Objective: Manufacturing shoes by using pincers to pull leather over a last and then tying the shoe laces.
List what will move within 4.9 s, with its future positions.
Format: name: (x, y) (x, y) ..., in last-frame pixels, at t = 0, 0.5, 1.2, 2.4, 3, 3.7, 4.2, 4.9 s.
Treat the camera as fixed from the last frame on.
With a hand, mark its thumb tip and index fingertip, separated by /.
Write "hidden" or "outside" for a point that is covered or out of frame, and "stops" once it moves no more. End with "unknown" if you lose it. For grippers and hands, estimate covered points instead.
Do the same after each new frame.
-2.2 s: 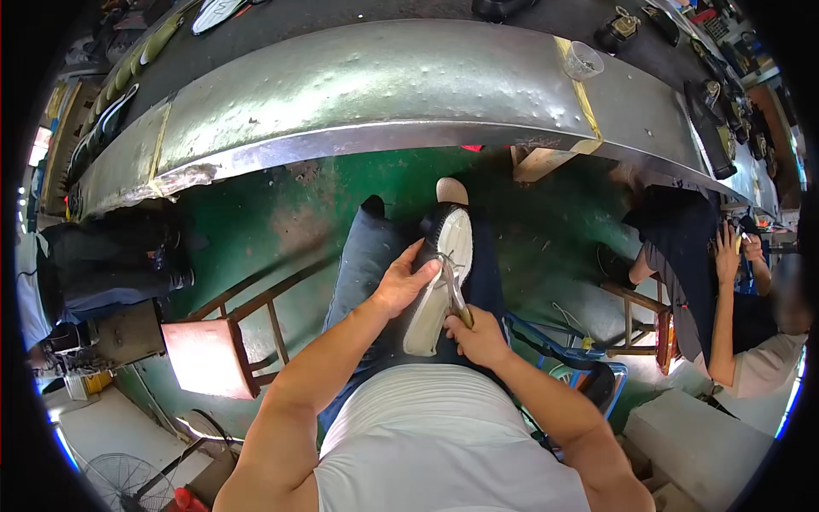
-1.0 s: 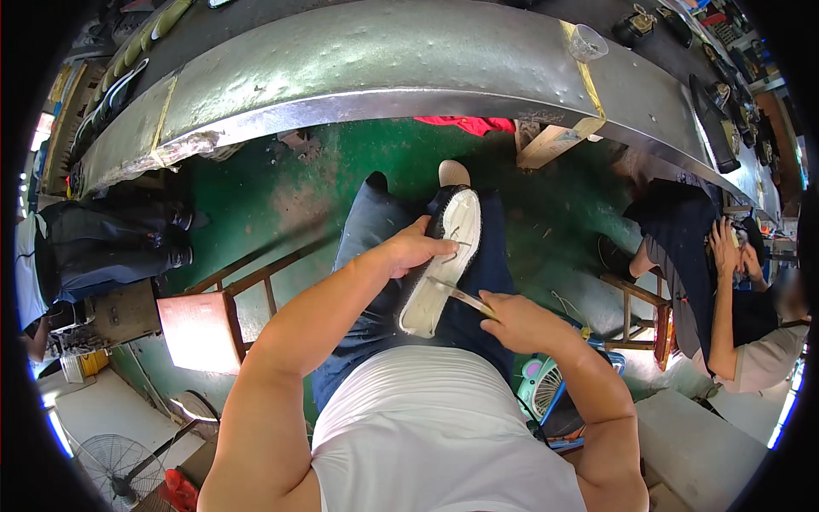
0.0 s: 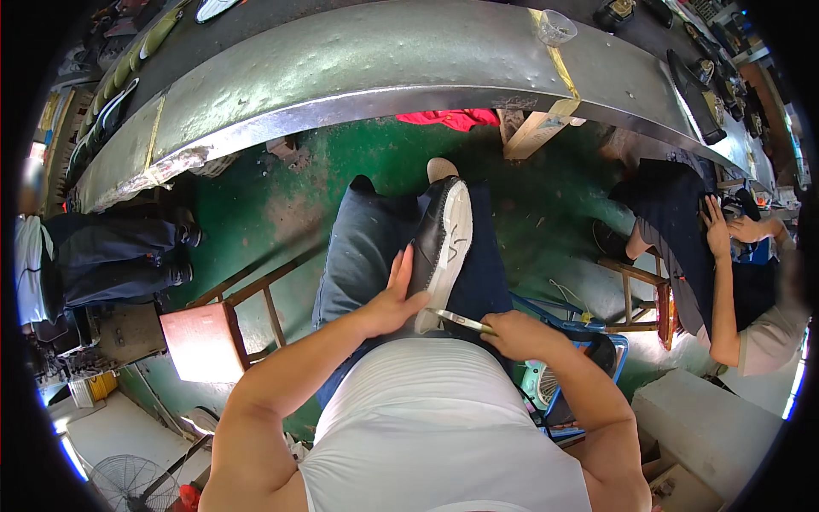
metal lasting pincers: (463, 321) (484, 276) (483, 233) (472, 241) (488, 282) (476, 281) (420, 265) (396, 226)
black shoe with tan laces: (442, 253) (409, 259) outside outside stops
black shoe with orange laces: hidden outside outside (248, 69) (248, 99) (275, 123) (380, 254) (370, 248)
black shoe with orange laces: hidden outside outside (208, 60) (188, 113) stops
left hand: (428, 296)/(402, 241) (390, 295)/(384, 255) outside (200, 109)/(191, 120) (244, 44)/(242, 29) (276, 54)/(284, 34) (361, 228)/(360, 188) (340, 209)/(341, 178)
right hand: (484, 337)/(490, 330) (486, 299)/(486, 306) (487, 246)/(478, 259) (474, 256)/(466, 269) (482, 304)/(475, 309) (467, 313)/(464, 306) (424, 302)/(415, 281) (400, 239)/(403, 223)

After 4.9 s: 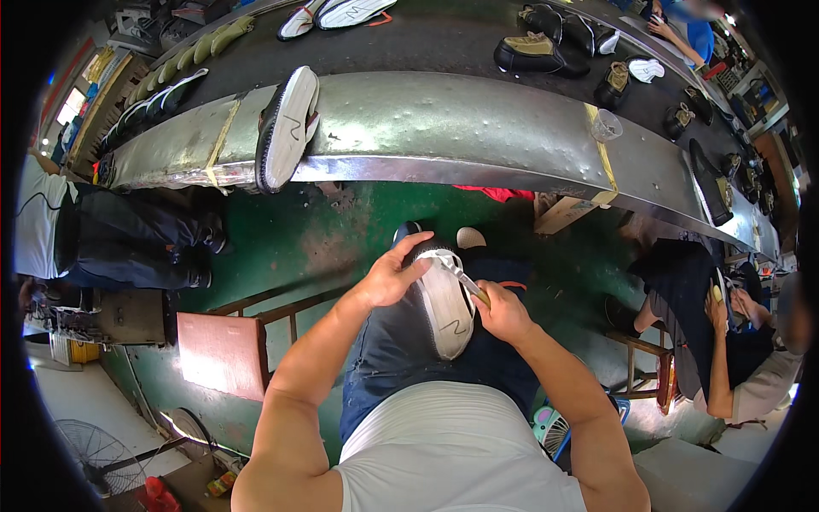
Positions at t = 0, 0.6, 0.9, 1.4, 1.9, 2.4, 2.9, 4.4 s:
metal lasting pincers: (471, 287) (469, 284) (466, 295) (466, 280) (490, 290) (522, 309) (483, 334) (491, 291)
black shoe with orange laces: (443, 302) (441, 301) (443, 303) (446, 300) (456, 302) (475, 311) (474, 315) (471, 308)
left hand: (429, 264)/(432, 235) (433, 268)/(429, 231) (429, 272)/(434, 242) (440, 271)/(431, 236) (435, 312)/(422, 266) (450, 328)/(465, 284) (440, 312)/(444, 297) (459, 327)/(458, 295)
right hand: (473, 298)/(477, 285) (473, 295)/(477, 280) (482, 317)/(484, 298) (469, 300)/(476, 297) (478, 316)/(482, 311) (516, 339)/(520, 330) (508, 353)/(508, 336) (498, 308)/(507, 304)

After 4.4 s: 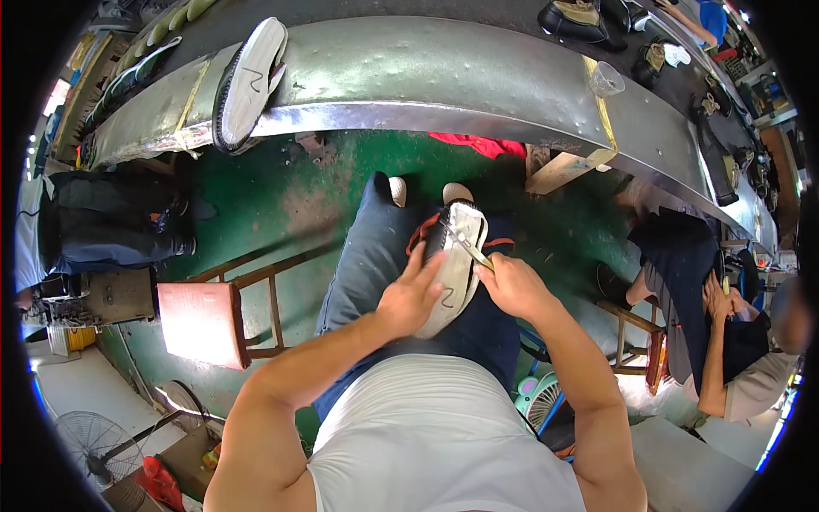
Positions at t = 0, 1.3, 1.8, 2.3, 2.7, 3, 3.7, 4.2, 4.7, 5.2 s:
metal lasting pincers: (472, 251) (480, 287) (476, 274) (472, 285) (496, 286) (484, 243) (456, 305) (460, 313) (469, 334) (472, 352)
left hand: (437, 289)/(437, 253) (439, 265)/(439, 263) (432, 241)/(452, 242) (452, 248)/(454, 234) (458, 240)/(453, 234) (466, 252)/(456, 241) (470, 257)/(460, 248) (454, 275)/(455, 246) (451, 281)/(434, 240) (445, 320)/(426, 263)
right hand: (480, 270)/(490, 266) (493, 316)/(495, 285) (492, 296)/(503, 295) (465, 304)/(458, 309) (504, 308)/(491, 312) (496, 262)/(502, 281) (501, 326)/(493, 292) (466, 338)/(473, 335) (479, 361)/(486, 356) (494, 369)/(501, 367)

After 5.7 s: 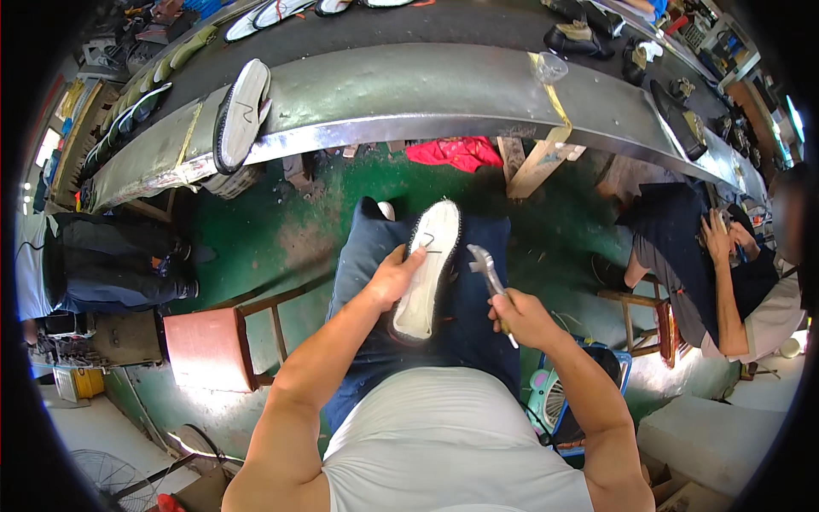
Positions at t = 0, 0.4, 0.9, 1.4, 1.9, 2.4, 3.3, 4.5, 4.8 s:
metal lasting pincers: (493, 282) (519, 107) stops
black shoe with orange laces: (426, 270) (430, 266) (417, 259) (410, 258) (425, 264) (424, 259) (424, 259) (421, 243) (418, 242)
left hand: (425, 250)/(421, 249) (400, 242)/(434, 258) (394, 250)/(399, 250) (403, 307)/(425, 281) (355, 321)/(361, 300) (364, 245)/(367, 256) (318, 234)/(325, 248) (411, 258)/(404, 253) (375, 265)/(370, 236)
right hand: (494, 300)/(495, 316) (526, 127)/(544, 127) (431, 291)/(444, 267) (421, 302)/(439, 299) (451, 291)/(457, 297) (485, 307)/(492, 317) (487, 244)/(471, 250) (453, 253)/(447, 251) (456, 241)/(448, 230)

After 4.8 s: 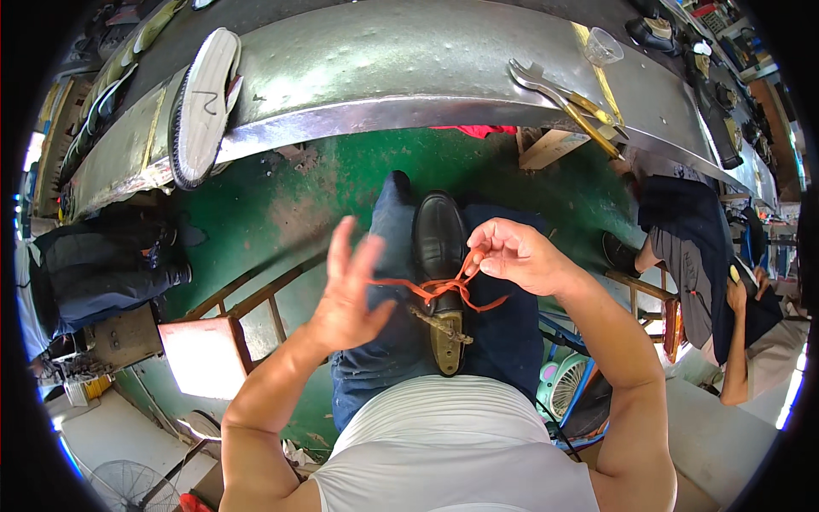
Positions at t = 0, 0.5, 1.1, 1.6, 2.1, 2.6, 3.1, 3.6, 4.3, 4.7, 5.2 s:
metal lasting pincers: (561, 99) (561, 99) (561, 99) (561, 99) (561, 99) (561, 99) (561, 99) (548, 94) (476, 339) (444, 355) (416, 292)
black shoe with orange laces: (442, 280) (445, 279) (444, 276) (448, 283) (448, 281) (495, 268) outside outside stops
black shoe with orange laces: (205, 108) (205, 108) (205, 108) (205, 108) (205, 108) (208, 97) (417, 317) (422, 317) (400, 306) (398, 318) (385, 306)
left hand: (383, 285)/(376, 252) (371, 294)/(354, 308) (446, 292)/(457, 280) (438, 282)/(441, 281) (332, 257)/(335, 225) (196, 121)/(186, 109) (388, 347)/(386, 298) (490, 288)/(455, 264) (405, 282)/(361, 192) (384, 279)/(371, 226) (368, 256)/(361, 217)
right hand: (481, 263)/(471, 248) (520, 302)/(522, 302) (447, 292)/(448, 295) (450, 295)/(451, 300) (448, 352)/(475, 285) (563, 326)/(524, 270) outside (554, 132)/(574, 97) (479, 364)/(467, 337) (453, 361)/(432, 343) (425, 309)/(426, 302)

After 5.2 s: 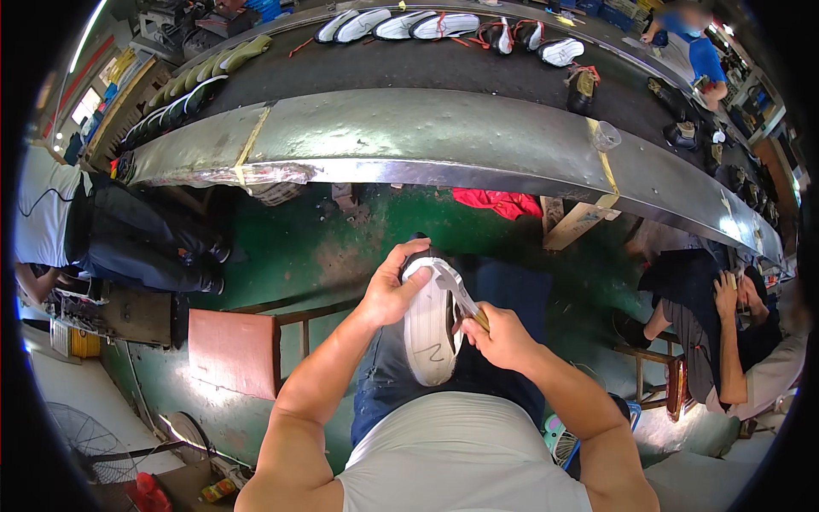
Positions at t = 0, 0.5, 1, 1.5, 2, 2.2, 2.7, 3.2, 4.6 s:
metal lasting pincers: (463, 301) (453, 295) (504, 365) (515, 280) (536, 268) (557, 248) (527, 305) (507, 331) (504, 281)
black shoe with orange laces: (431, 319) (425, 314) (465, 293) (485, 327) (495, 302) (491, 296) (481, 323) (488, 325) (483, 315)
left hand: (428, 274)/(428, 245) (413, 271)/(421, 246) (461, 319)/(448, 244) (484, 362)/(467, 305) (482, 334)/(471, 282) (483, 309)/(479, 269) (460, 302)/(460, 314) (477, 354)/(459, 314) (467, 326)/(452, 298)
right hand: (463, 325)/(464, 324) (465, 315)/(468, 305) (521, 392)/(511, 374) (497, 313)/(495, 289) (515, 294)/(518, 285) (566, 274)/(570, 265) (502, 334)/(515, 323) (529, 351)/(523, 325) (513, 306)/(517, 311)

